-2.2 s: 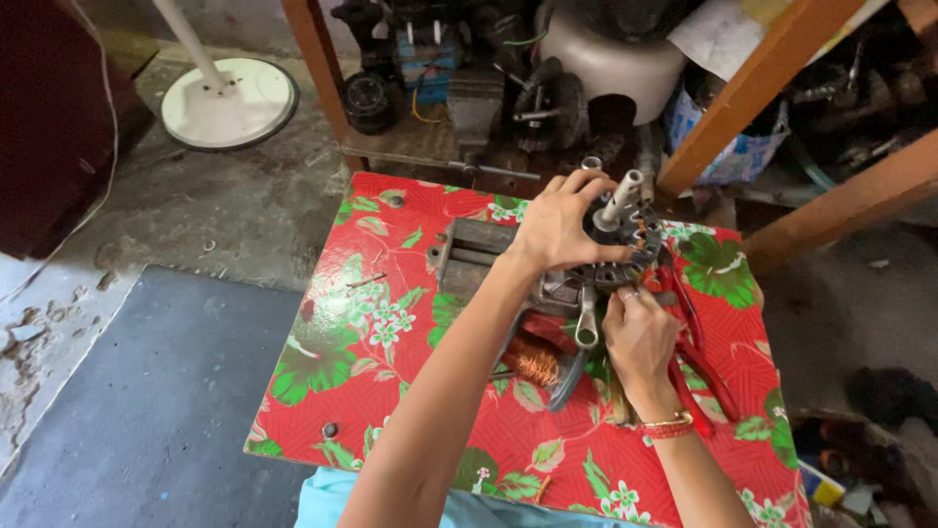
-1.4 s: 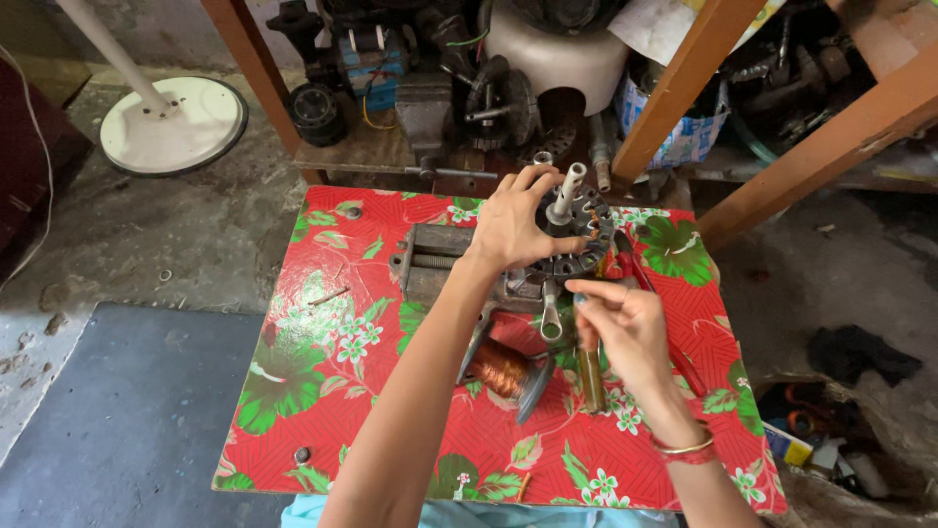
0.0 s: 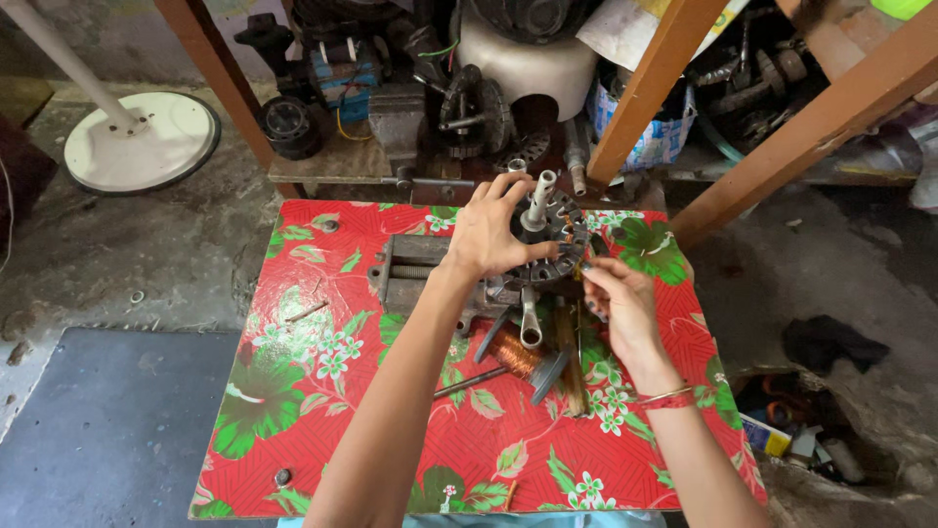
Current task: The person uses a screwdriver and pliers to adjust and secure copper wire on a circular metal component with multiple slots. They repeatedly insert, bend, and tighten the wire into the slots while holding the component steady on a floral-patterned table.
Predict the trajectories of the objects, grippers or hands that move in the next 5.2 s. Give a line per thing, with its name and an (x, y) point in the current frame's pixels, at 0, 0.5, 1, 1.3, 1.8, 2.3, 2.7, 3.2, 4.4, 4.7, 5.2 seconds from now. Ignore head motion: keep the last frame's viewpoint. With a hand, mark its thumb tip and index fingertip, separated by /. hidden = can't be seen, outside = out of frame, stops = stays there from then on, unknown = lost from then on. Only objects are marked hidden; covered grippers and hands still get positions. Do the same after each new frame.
yellow-handled screwdriver: (583, 265) (583, 265) (583, 265) (583, 265) (588, 260) (651, 227) (718, 262) (699, 262) (669, 169) (663, 196) (689, 273)
thin copper wire strand: (586, 263) (573, 273) (540, 298) hidden hidden hidden hidden hidden hidden hidden hidden
left hand: (554, 253)/(531, 184) (551, 253)/(531, 187) (538, 236)/(529, 186) (531, 235)/(526, 180) (480, 239)/(480, 209) (494, 283)/(489, 267) (498, 285)/(487, 271) (496, 286)/(486, 272) (495, 290)/(485, 278) (495, 289)/(486, 276) (497, 289)/(482, 251)
right hand: (589, 270)/(585, 268) (573, 273)/(570, 273) (544, 308)/(538, 297) (585, 284)/(591, 274) (572, 292)/(590, 283) (634, 255)/(643, 252) (725, 262)/(719, 253) (718, 265)/(715, 255) (619, 205)/(607, 230) (619, 218)/(606, 240) (639, 260)/(614, 271)

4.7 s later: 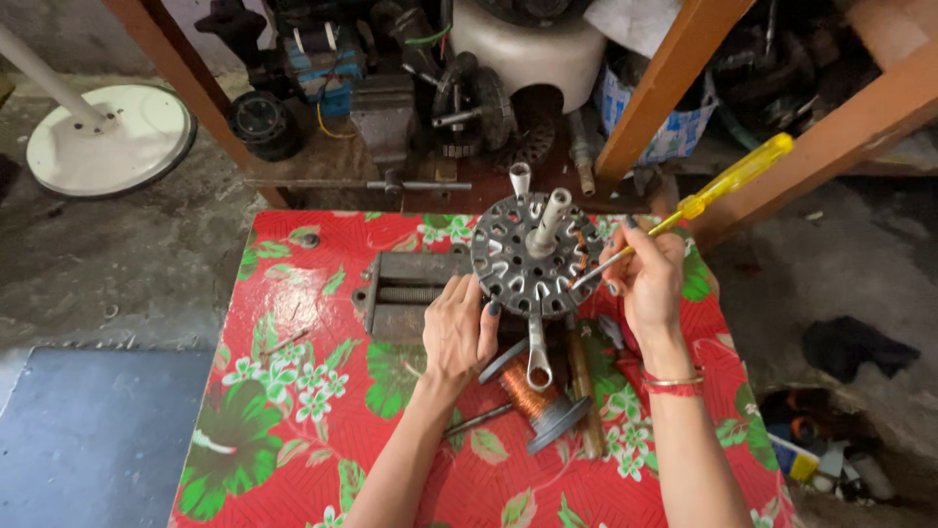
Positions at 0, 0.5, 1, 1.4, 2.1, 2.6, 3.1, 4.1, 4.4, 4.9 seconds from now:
yellow-handled screwdriver: (692, 207) (723, 298) (713, 340) (732, 366) (726, 363) (723, 350) (700, 368) (616, 237) hidden hidden
red-handled pliers: (623, 315) (623, 315) (623, 315) (623, 315) (623, 315) (623, 315) (623, 315) (623, 315) (623, 315) (626, 284)
left hand: (497, 303)/(487, 289) (500, 304)/(482, 261) (503, 302)/(487, 268) (514, 305)/(466, 247) (522, 308)/(475, 245) stops
right hand: (635, 224)/(620, 247) (658, 272)/(629, 282) (632, 297)/(614, 291) (654, 309)/(637, 302) (656, 306)/(633, 299) (649, 298)/(626, 294) (628, 302)/(610, 300) (613, 291)/(616, 285) (619, 278)/(626, 289) (608, 299)/(634, 283)

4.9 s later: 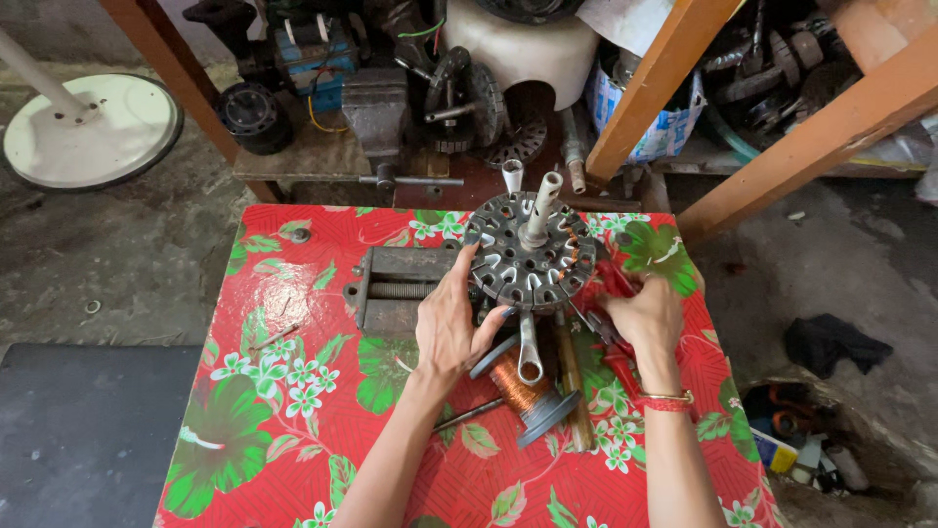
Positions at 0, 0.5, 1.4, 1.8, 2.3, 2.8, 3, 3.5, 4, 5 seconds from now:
red-handled pliers: (616, 279) (619, 287) (619, 268) (628, 283) (621, 279) (618, 278) (614, 274) (621, 279) (610, 284) (621, 310)
left hand: (511, 305)/(466, 244) (511, 305)/(468, 244) (508, 306)/(472, 246) (510, 312)/(467, 245) (513, 307)/(469, 245) (514, 306)/(474, 247) (515, 307)/(475, 249) (514, 308)/(474, 248) (512, 309)/(472, 249) (509, 279)/(463, 217)
right hand: (597, 296)/(622, 281) (626, 270)/(625, 264) (643, 269)/(625, 249) (616, 263)/(623, 241) (619, 278)/(623, 241) (616, 279)/(622, 237) (617, 279)/(621, 244) (620, 276)/(626, 240) (612, 290)/(623, 286) (545, 282)/(549, 257)

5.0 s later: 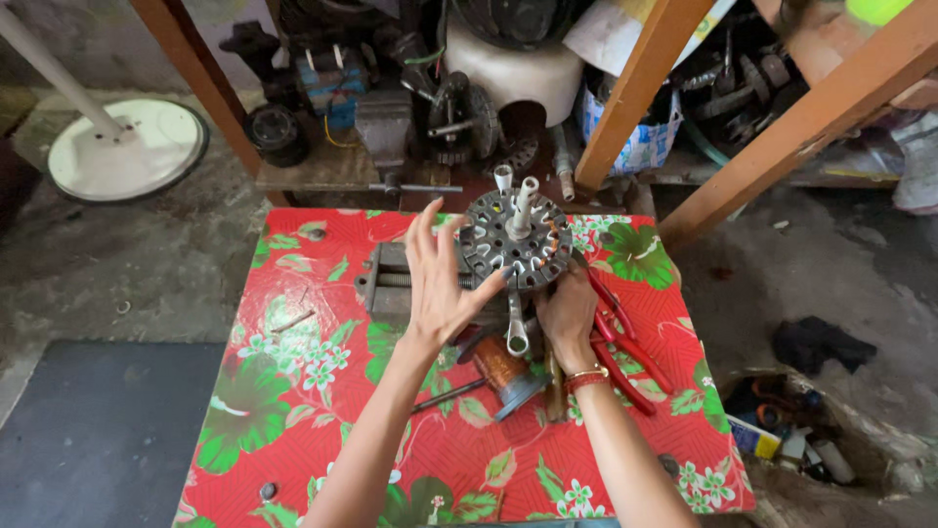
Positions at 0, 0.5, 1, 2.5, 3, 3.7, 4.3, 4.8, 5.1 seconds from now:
spool of copper wire: (500, 367) (500, 367) (500, 367) (476, 410) (426, 464) (461, 383) stops
thin copper wire strand: hidden hidden (557, 277) (556, 267) (557, 230) (568, 266) (559, 278) (553, 283) (544, 290)
left hand: (503, 275)/(461, 219) (554, 241)/(507, 186) (553, 240)/(511, 184) (511, 212)/(520, 187) (544, 235)/(531, 196) (541, 248)/(534, 211) (541, 253)/(535, 212) (542, 251)/(533, 212) (543, 243)/(535, 209)
right hand: (539, 283)/(543, 260) (543, 281)/(550, 268) (546, 285)/(549, 281) (578, 274)/(562, 270) (575, 234)/(556, 228) (575, 276)/(571, 266) (559, 284)/(559, 275) (554, 292)/(553, 276) (543, 305)/(542, 283)

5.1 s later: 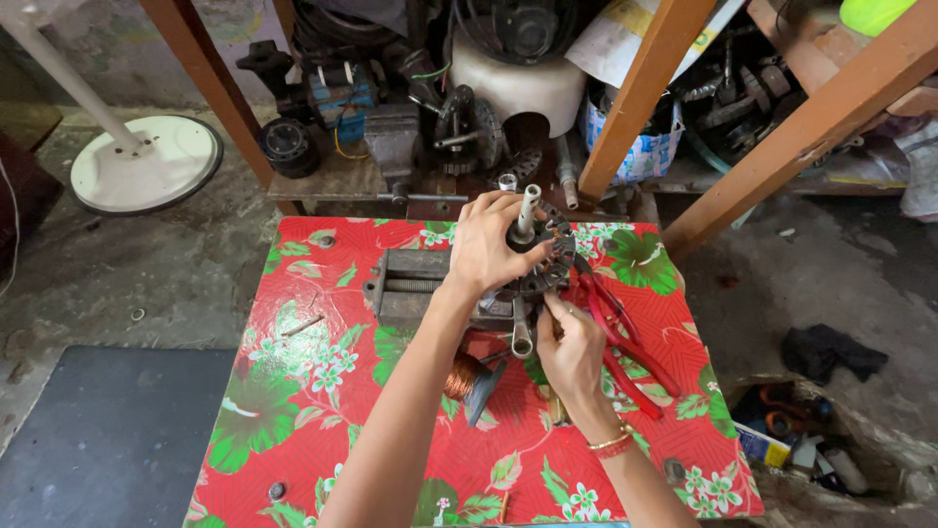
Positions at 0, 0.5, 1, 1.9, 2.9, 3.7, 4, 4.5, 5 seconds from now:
spool of copper wire: (463, 380) (463, 380) (463, 380) (463, 380) (463, 380) (463, 380) (486, 371) stops
thin copper wire strand: (548, 296) (553, 288) (545, 271) (577, 258) (557, 291) (555, 267) (561, 260) (573, 251) (573, 276)
right hand: (548, 311)/(546, 290) (567, 296)/(553, 286) (565, 287)/(545, 277) (594, 252)/(581, 259) (554, 298)/(553, 289) (578, 294)/(553, 270) (592, 261)/(560, 260) (591, 262)/(577, 252) (576, 283)/(569, 282)

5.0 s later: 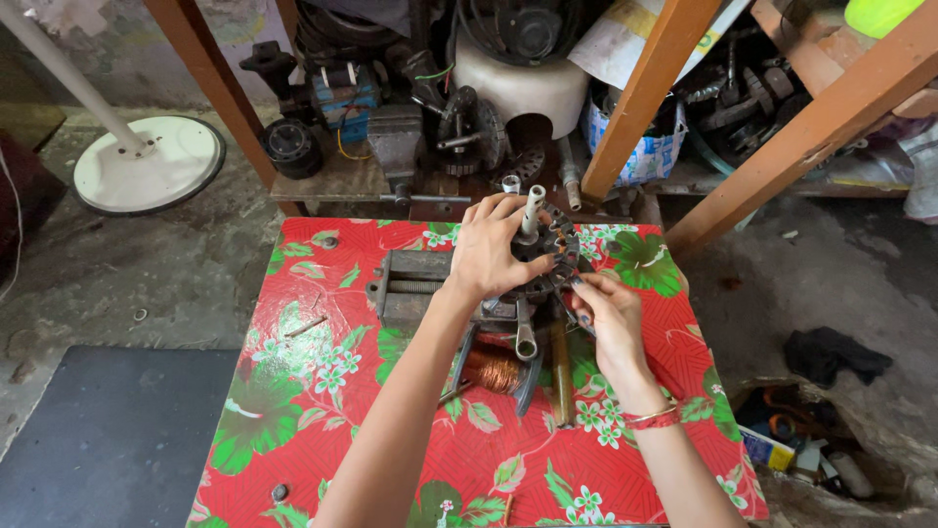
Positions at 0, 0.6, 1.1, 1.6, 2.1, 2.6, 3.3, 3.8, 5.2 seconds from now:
spool of copper wire: (494, 370) (494, 370) (488, 391) (366, 362) (281, 325) (285, 314) stops
thin copper wire strand: (576, 277) (552, 298) (571, 311) (581, 253) (581, 230) (581, 294) (556, 298) (544, 310) (551, 301)
left hand: (549, 264)/(542, 219) (539, 248)/(540, 221) (539, 246)/(540, 221) (554, 253)/(539, 212) (542, 255)/(541, 220) (547, 261)/(539, 223) (545, 264)/(542, 222) (543, 256)/(542, 222) (553, 263)/(540, 219)
right hand: (578, 285)/(572, 284) (559, 318)/(557, 300) (605, 326)/(580, 314) (599, 220)/(571, 213) (616, 246)/(596, 233) (596, 303)/(588, 298) (560, 301)/(555, 294) (548, 318)/(545, 308) (569, 334)/(553, 305)

